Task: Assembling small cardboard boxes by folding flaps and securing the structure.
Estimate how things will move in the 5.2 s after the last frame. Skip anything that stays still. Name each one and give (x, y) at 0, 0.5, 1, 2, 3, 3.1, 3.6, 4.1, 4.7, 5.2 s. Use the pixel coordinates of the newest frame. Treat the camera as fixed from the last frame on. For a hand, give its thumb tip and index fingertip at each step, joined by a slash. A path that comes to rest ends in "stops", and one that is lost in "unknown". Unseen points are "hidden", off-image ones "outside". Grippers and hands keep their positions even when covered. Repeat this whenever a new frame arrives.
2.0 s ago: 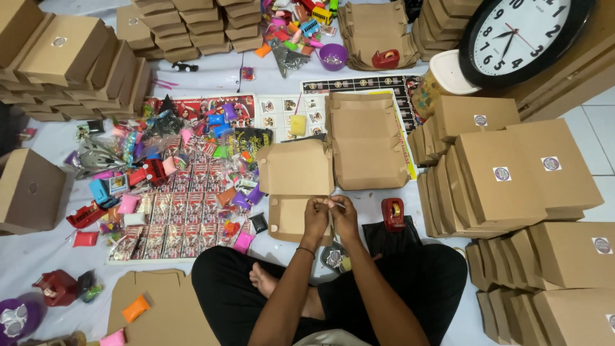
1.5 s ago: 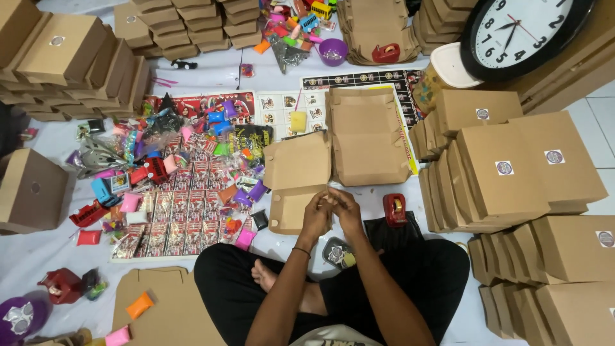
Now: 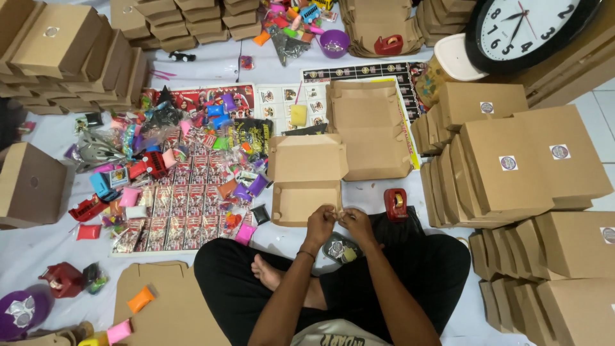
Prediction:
left hand: (333, 215)/(334, 209) (333, 221)/(336, 218) (333, 220)/(334, 217) (334, 220)/(335, 219) (330, 218)/(332, 219) (331, 218)/(334, 220) (339, 215)/(339, 222) (337, 214)/(339, 214) stops

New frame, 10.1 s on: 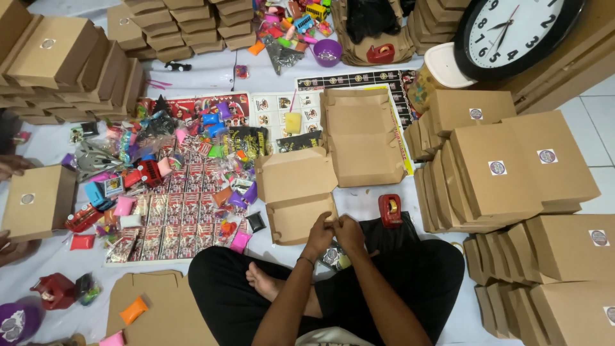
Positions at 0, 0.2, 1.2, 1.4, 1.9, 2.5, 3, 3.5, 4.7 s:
small brown cardboard box: (298, 195) (298, 195) (310, 198) (310, 198) (313, 215) (305, 218) (305, 219) (304, 220) (309, 216)
left hand: (335, 230)/(332, 214) (328, 227)/(329, 217) (280, 232)/(280, 220) (278, 232)/(279, 219) (279, 191)/(292, 202) (298, 199)/(304, 209) (302, 201)/(308, 211) (303, 200)/(307, 212) (285, 212)/(269, 196)
right hand: (335, 220)/(337, 224) (335, 224)/(338, 228) (339, 184)/(353, 177) (345, 188)/(348, 174) (351, 202)/(350, 195) (322, 212)/(319, 198) (313, 206)/(312, 206) (315, 206)/(313, 202) (323, 198)/(322, 197)

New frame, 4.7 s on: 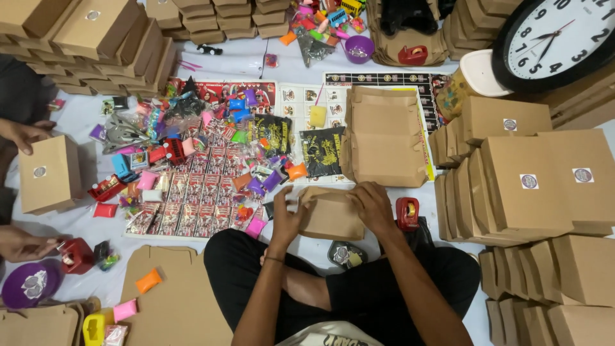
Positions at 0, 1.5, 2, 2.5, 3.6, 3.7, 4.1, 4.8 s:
small brown cardboard box: (332, 211) (344, 207) stops
left hand: (308, 205)/(293, 187) (324, 191)/(329, 189) (324, 192)/(329, 192) (324, 194)/(328, 195) (325, 197)/(328, 194) (326, 196)/(329, 192) (328, 197)/(331, 194) (333, 197)/(333, 191)
right hand: (349, 195)/(348, 194) (338, 193)/(336, 193) (335, 193)/(333, 195) (335, 195)/(331, 197) (335, 197)/(330, 197) (335, 196)/(330, 196) (335, 197)/(330, 195) (341, 196)/(336, 196)

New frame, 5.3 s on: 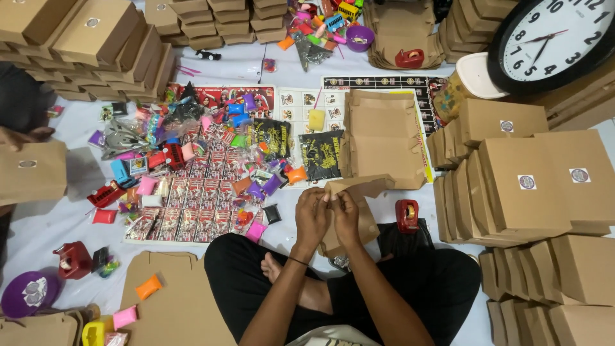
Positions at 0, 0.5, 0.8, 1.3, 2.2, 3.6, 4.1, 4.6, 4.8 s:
left hand: (326, 196)/(329, 201) (333, 195)/(332, 191) (337, 198)/(334, 193) (342, 199)/(332, 185) (343, 199)/(332, 179) (346, 199)/(334, 180) (344, 200)/(332, 180) (339, 201)/(333, 183) (331, 195)/(327, 189)

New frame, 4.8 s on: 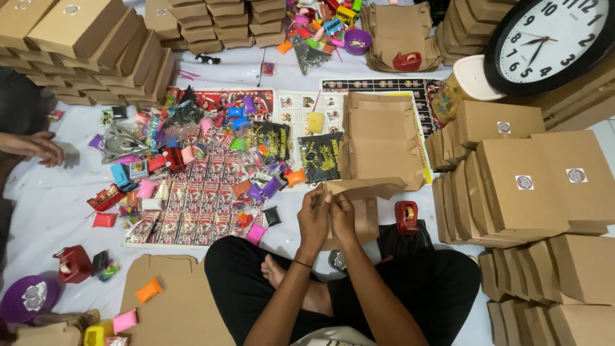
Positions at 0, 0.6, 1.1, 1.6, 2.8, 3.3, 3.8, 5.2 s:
small brown cardboard box: (353, 207) (355, 205) (333, 209) (325, 213) (324, 214) (327, 213) (341, 215) (340, 214)
left hand: (329, 196)/(325, 191) (332, 200)/(313, 180) (305, 205)/(310, 188) (289, 202)/(291, 187) (284, 200)/(283, 194) (298, 203)/(298, 195) (328, 205)/(330, 193) (337, 209)/(337, 192)
right hand: (325, 199)/(324, 191) (322, 201)/(320, 192) (339, 204)/(340, 194) (365, 197)/(376, 183) (364, 202)/(365, 199) (358, 211)/(363, 208) (336, 197)/(334, 192) (339, 197)/(337, 192)

